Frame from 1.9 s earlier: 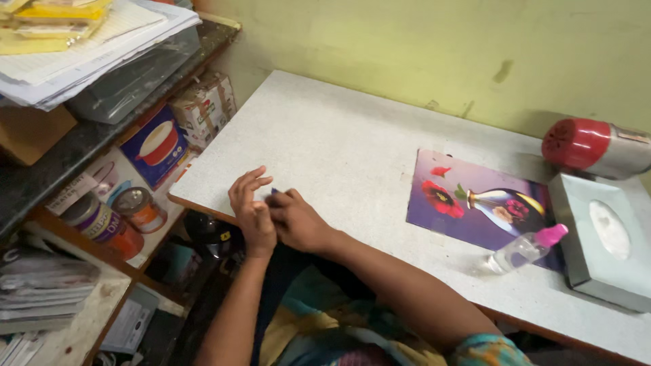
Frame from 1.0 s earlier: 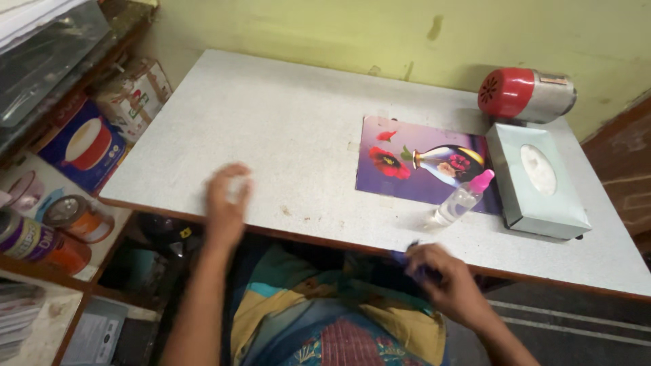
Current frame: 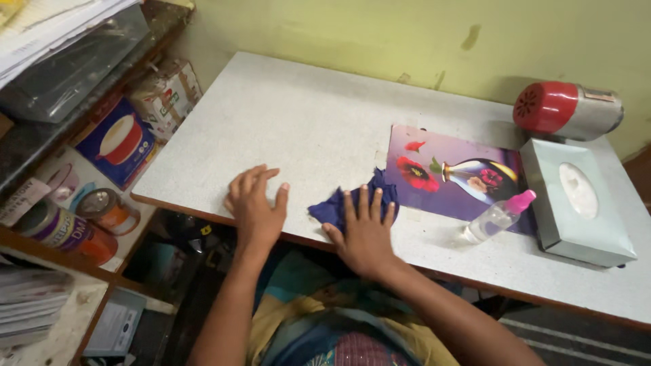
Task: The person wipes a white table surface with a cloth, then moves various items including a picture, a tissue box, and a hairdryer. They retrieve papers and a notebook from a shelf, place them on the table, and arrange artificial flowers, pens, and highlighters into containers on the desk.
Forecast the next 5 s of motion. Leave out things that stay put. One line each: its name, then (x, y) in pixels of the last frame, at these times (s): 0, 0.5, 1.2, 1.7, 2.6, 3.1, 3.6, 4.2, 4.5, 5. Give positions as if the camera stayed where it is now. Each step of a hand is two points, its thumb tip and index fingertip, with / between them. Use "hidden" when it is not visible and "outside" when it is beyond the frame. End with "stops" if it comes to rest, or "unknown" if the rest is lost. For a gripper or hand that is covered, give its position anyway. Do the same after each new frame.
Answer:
dark blue cloth: (354, 204) (260, 157) (303, 98) (209, 198) (468, 264) (622, 297) outside outside stops
clear spray bottle with pink cap: (495, 220) (495, 220) (495, 220) (495, 220) (495, 220) (495, 220) (512, 235) (630, 290) stops
left hand: (286, 188)/(277, 172) (234, 187)/(226, 179) (222, 187)/(196, 172) (266, 239)/(254, 203) (392, 248)/(381, 227) (462, 272)/(458, 228) (508, 262)/(502, 222) (550, 305)/(563, 303) (519, 297)/(526, 287) (331, 182)/(312, 166)
right hand: (327, 226)/(349, 192) (251, 182)/(241, 166) (287, 111)/(291, 96) (221, 253)/(197, 239) (479, 314)/(446, 292) (639, 289)/outside (642, 283)/outside (591, 293)/(627, 301) (594, 315)/outside (339, 233)/(344, 202)

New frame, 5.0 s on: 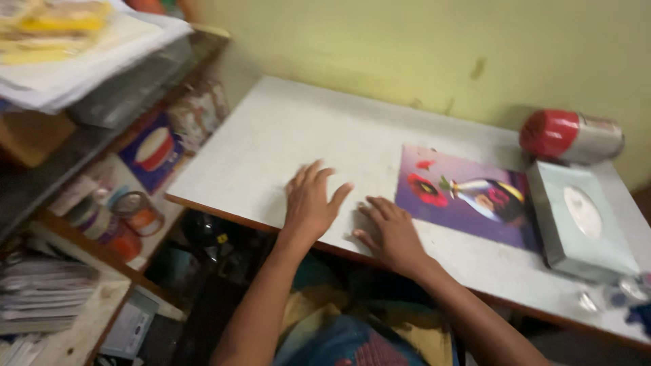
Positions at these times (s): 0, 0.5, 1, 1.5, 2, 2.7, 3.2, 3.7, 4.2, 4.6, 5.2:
bunch of yellow sticky note packets: (51, 30) (51, 30) (51, 30) (51, 30) (51, 30) (64, 31) (58, 29) (40, 25) (24, 16) (17, 1) (248, 29)
left hand: (352, 184)/(335, 170) (315, 197)/(300, 175) (279, 208)/(264, 185) (164, 156)/(98, 136) (49, 40)/outside (34, 13)/(1, 24) (47, 19)/outside (22, 13)/outside (22, 18)/outside (27, 14)/outside (259, 54)/(211, 33)
right hand: (356, 233)/(362, 206) (334, 220)/(333, 207) (287, 211)/(284, 195) (189, 180)/(180, 148) (121, 57)/(134, 52) (104, 30)/(165, 24) outside/(127, 10) (71, 8)/(82, 18) outside outside (291, 48)/(296, 33)

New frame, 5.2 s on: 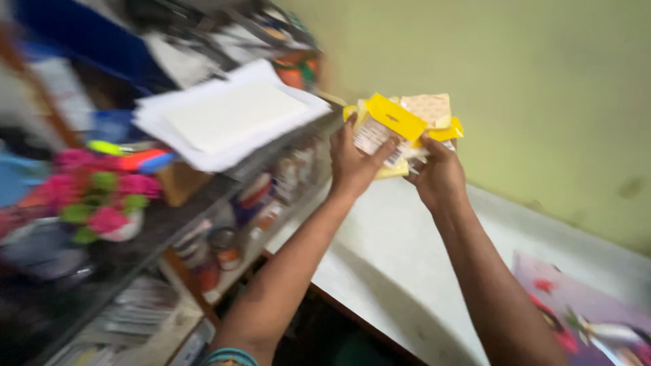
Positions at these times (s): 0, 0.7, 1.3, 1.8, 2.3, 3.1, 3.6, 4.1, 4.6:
bunch of yellow sticky note packets: (402, 130) (534, 252) (517, 249) (531, 255) stops
white lined notebook: (232, 114) (232, 114) (232, 114) (232, 114) (235, 109) (314, 167) (432, 228) (445, 246) (442, 250)
left hand: (395, 143)/(351, 115) (533, 259)/(505, 222) (472, 237)/(455, 204) (310, 151)/(291, 123) (231, 151)/(211, 126) (313, 195)/(289, 161) (414, 240)/(390, 212) (434, 260)/(406, 224) (293, 164)/(246, 159)
right hand: (427, 141)/(431, 124) (568, 261)/(571, 257) (525, 232)/(549, 212) (330, 169)/(330, 143) (271, 149)/(262, 143) (340, 180)/(333, 174) (450, 232)/(466, 223) (460, 262)/(483, 238) (324, 193)/(334, 175)

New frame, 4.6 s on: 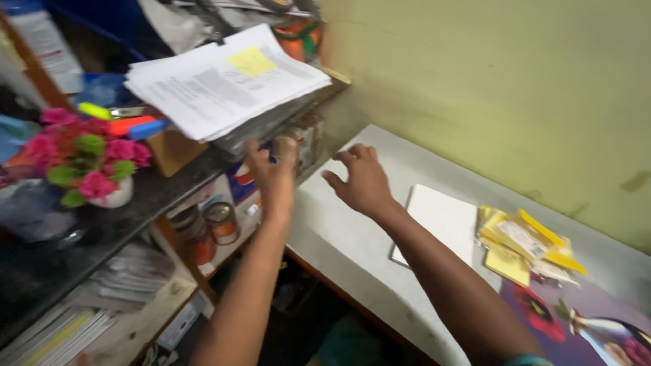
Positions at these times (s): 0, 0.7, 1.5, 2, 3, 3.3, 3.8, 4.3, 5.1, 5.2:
clipped printed papers with yellow note: (228, 83) (236, 93) (247, 85) (352, 123) outside (650, 365) outside (636, 355) stops
left hand: (295, 144)/(247, 136) (257, 140)/(245, 125) (192, 117)/(175, 104) (257, 136)/(270, 126) (578, 360)/(569, 302) outside/(558, 308) outside/(562, 304) (473, 257)/(445, 202) (246, 163)/(211, 111) (223, 152)/(200, 104)
right hand: (325, 175)/(336, 158) (263, 108)/(262, 110) (286, 93)/(285, 92) (401, 145)/(396, 142) outside outside outside (510, 275)/(545, 237) (295, 171)/(303, 124) (273, 168)/(284, 123)

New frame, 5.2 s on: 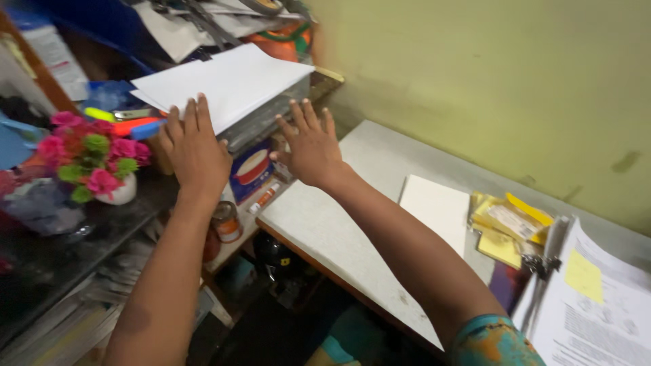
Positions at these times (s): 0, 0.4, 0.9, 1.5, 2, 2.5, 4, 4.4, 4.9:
clipped blank white sheets: (224, 83) (228, 85) (242, 68) (341, 138) (343, 198) (349, 197) (343, 204) stops
small white pot of pink flowers: (97, 158) (97, 158) (97, 158) (97, 158) (97, 158) (97, 158) (104, 154) (115, 168) (310, 174)
left hand: (225, 144)/(202, 99) (210, 144)/(216, 117) (214, 119)/(204, 114) (274, 158)/(266, 147) (290, 204)/(278, 180) (320, 207)/(294, 183) (115, 217)/(100, 204) (138, 219)/(112, 200) (303, 215)/(286, 188)
right hand: (272, 158)/(281, 115) (239, 107)/(236, 127) (268, 91)/(269, 82) (369, 178)/(376, 165) (368, 215)/(378, 215) (358, 230)/(364, 232) (121, 195)/(149, 170) (134, 202)/(164, 176) (304, 208)/(314, 189)

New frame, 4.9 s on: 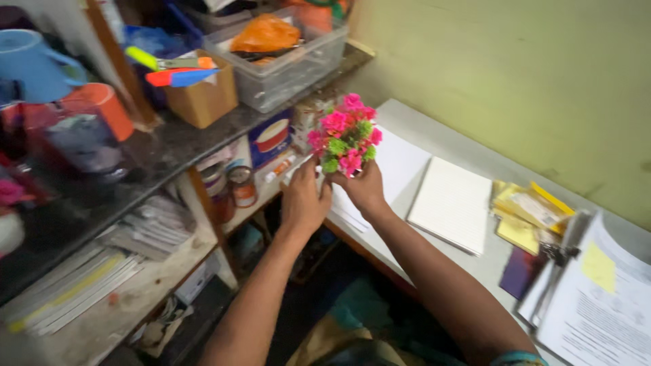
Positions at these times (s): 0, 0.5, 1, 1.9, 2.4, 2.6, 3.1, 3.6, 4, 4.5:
small white pot of pink flowers: (346, 139) (477, 164) (495, 172) stops
small white pot of pink flowers: (8, 208) (8, 208) (8, 208) (8, 208) (8, 208) (8, 208) outside (84, 186) (306, 168) (461, 187)
left hand: (329, 183)/(315, 154) (445, 205)/(445, 173) (464, 216)/(457, 180) (321, 182)/(280, 148) (167, 203)/(82, 185) (71, 228)/outside (17, 234)/outside (128, 212)/(24, 196) (318, 204)/(282, 165) (459, 215)/(438, 178)
right hand: (330, 176)/(340, 158) (446, 183)/(466, 176) (460, 188)/(480, 183) (318, 186)/(346, 149) (175, 204)/(180, 152) (103, 230)/(101, 189) (52, 248)/(31, 204) (155, 236)/(142, 195) (330, 221)/(334, 184) (459, 239)/(466, 210)

